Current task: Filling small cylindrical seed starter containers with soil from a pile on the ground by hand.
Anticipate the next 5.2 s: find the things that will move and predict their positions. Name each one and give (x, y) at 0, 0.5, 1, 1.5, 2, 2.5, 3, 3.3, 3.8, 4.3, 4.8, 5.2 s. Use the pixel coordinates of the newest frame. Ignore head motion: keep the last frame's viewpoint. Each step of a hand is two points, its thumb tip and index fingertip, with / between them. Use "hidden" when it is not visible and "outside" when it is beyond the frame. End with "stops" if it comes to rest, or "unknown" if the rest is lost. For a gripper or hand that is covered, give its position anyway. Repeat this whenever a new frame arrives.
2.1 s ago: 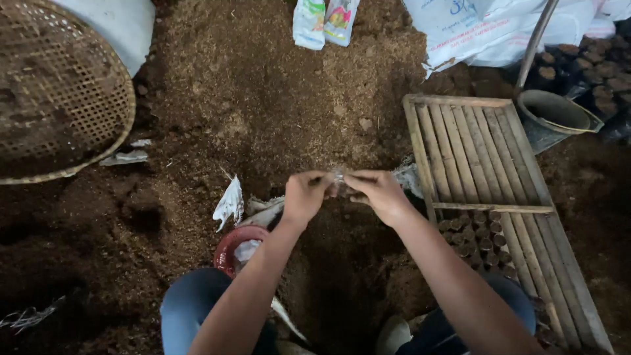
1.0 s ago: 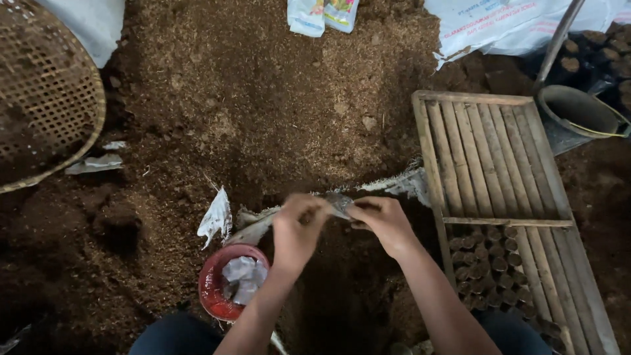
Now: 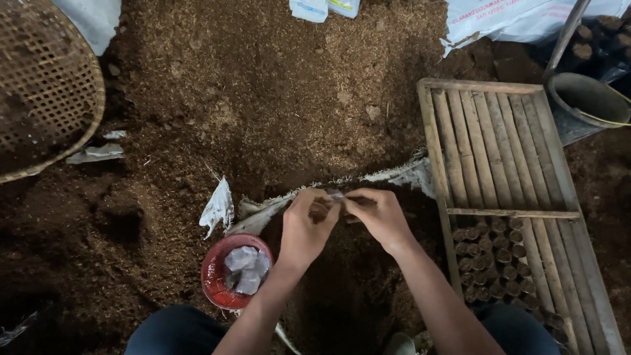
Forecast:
small clear plastic seedling bag: (336, 198) (334, 196) (331, 202) (332, 197) (332, 204) (333, 203) (329, 211) (311, 217) (315, 231) (336, 237) stops
left hand: (332, 207)/(328, 201) (325, 207)/(332, 201) (322, 207)/(328, 200) (320, 204)/(327, 200) (328, 208)/(332, 195) (329, 212)/(331, 203) (327, 222)/(328, 205) (308, 219)/(312, 215) (312, 228)/(311, 241) (328, 238)/(330, 251) (338, 244)/(337, 233) (335, 245)/(337, 236)
right hand: (339, 202)/(340, 197) (334, 199)/(336, 197) (333, 205)/(332, 203) (339, 199)/(339, 192) (337, 205)/(339, 194) (332, 206)/(334, 203) (333, 215)/(330, 212) (306, 315)/(298, 279) (326, 258)/(341, 247) (370, 182)/(356, 200) (376, 183)/(366, 200) (380, 185)/(366, 205)

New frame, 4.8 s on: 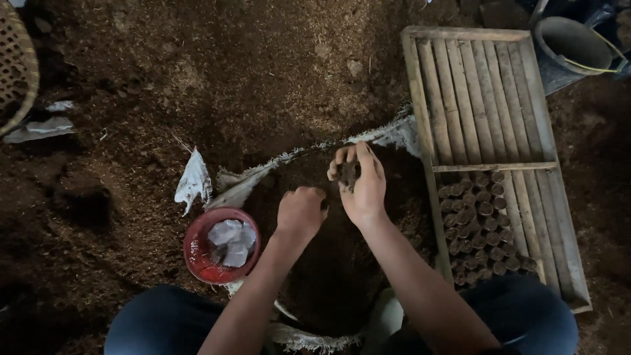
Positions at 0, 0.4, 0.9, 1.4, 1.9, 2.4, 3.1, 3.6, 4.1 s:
small clear plastic seedling bag: (323, 205) (323, 205) (319, 199) (323, 201) (315, 196) stops
left hand: (325, 211)/(323, 199) (321, 212)/(322, 202) (308, 204)/(314, 207) (310, 205)/(318, 202) (309, 201)/(314, 195) (304, 198)/(304, 209) (308, 202)/(311, 211) (317, 208)/(319, 193) (316, 206)/(315, 193)
right hand: (362, 144)/(352, 163) (366, 146)/(353, 169) (319, 195)/(317, 179) (320, 198)/(318, 187) (320, 186)/(312, 175) (300, 235)/(306, 221) (368, 140)/(356, 159) (361, 140)/(351, 163) (328, 155)/(329, 167)

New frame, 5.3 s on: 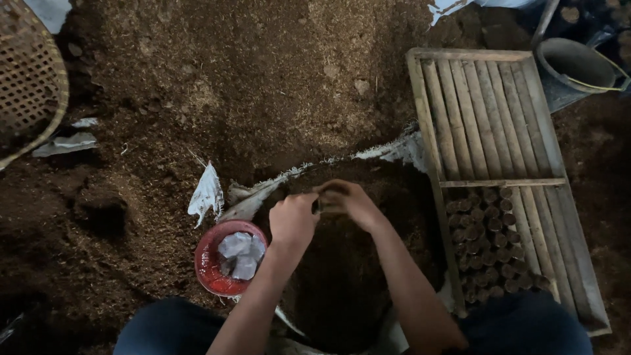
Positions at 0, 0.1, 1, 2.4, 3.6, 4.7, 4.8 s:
left hand: (313, 215)/(313, 201) (314, 213)/(316, 207) (311, 214)/(314, 219) (306, 215)/(312, 203) (312, 211)/(310, 196) (321, 200)/(317, 194) (315, 197)/(316, 195)
right hand: (320, 193)/(313, 191) (333, 201)/(332, 197) (336, 196)/(329, 209) (307, 211)/(307, 197) (316, 200)/(317, 193) (317, 197)/(320, 189) (313, 200)/(319, 191)

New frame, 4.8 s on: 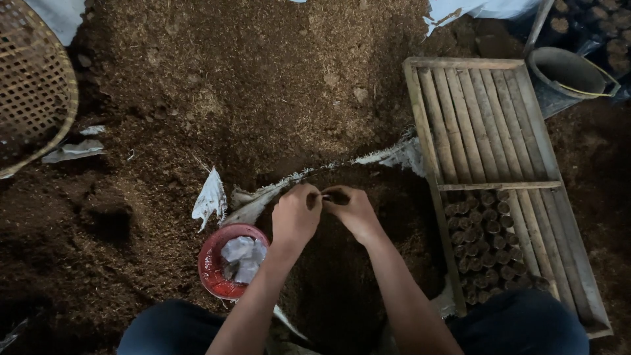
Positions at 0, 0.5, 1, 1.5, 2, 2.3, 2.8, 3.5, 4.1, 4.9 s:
right hand: (316, 201)/(321, 193) (321, 197)/(320, 191) (318, 200)/(319, 191) (323, 197)/(320, 188) (325, 188)/(322, 181) (324, 190)/(322, 180) (320, 191)/(317, 184) (323, 192)/(320, 184) (317, 198)/(316, 187) (322, 198)/(320, 184)

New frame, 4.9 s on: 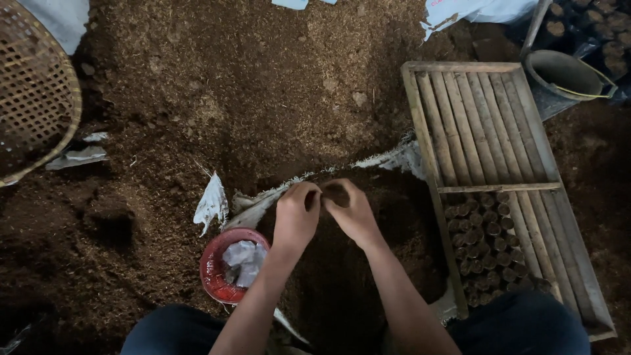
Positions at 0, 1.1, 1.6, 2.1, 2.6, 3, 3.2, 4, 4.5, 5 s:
left hand: (314, 194)/(318, 192) (321, 196)/(315, 185) (328, 202)/(327, 198) (325, 200)/(321, 199) (327, 193)/(319, 186) (326, 194)/(322, 186) (328, 197)/(327, 186) (326, 192)/(322, 181) (321, 190)/(318, 177) (325, 193)/(323, 189)
right hand: (322, 201)/(319, 188) (331, 194)/(333, 193) (334, 206)/(335, 203) (329, 196)/(329, 192) (335, 193)/(335, 188) (332, 198)/(332, 195) (330, 193)/(329, 187) (327, 195)/(327, 195) (331, 189)/(329, 191) (325, 194)/(323, 191)

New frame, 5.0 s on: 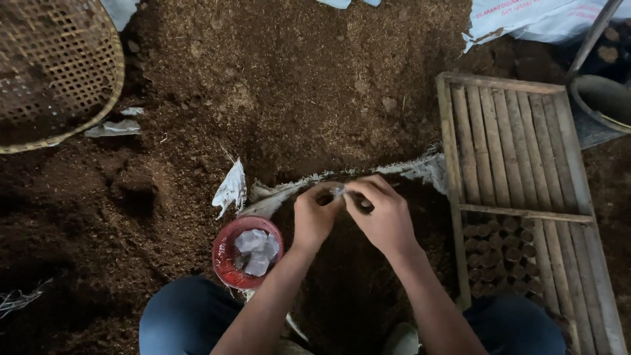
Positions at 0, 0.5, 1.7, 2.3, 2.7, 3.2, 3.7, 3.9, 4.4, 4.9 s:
small clear plastic seedling bag: (337, 191) (342, 190) (355, 196) (344, 187) (342, 188) (340, 188) (341, 189) (343, 189) (347, 195) (352, 196)
left hand: (347, 192)/(345, 188) (346, 192)/(339, 183) (369, 215)/(359, 179) (353, 193)/(345, 179) (346, 192)/(340, 183) (342, 192)/(340, 178) (343, 192)/(344, 179) (345, 192)/(343, 180) (343, 194)/(344, 190) (348, 195)/(348, 193)
right hand: (347, 192)/(346, 189) (353, 190)/(350, 187) (367, 189)/(366, 188) (356, 190)/(354, 190) (347, 198)/(348, 197) (352, 195)/(347, 191) (349, 196)/(349, 197) (356, 191)/(356, 190) (354, 198)/(352, 184) (353, 195)/(348, 185)

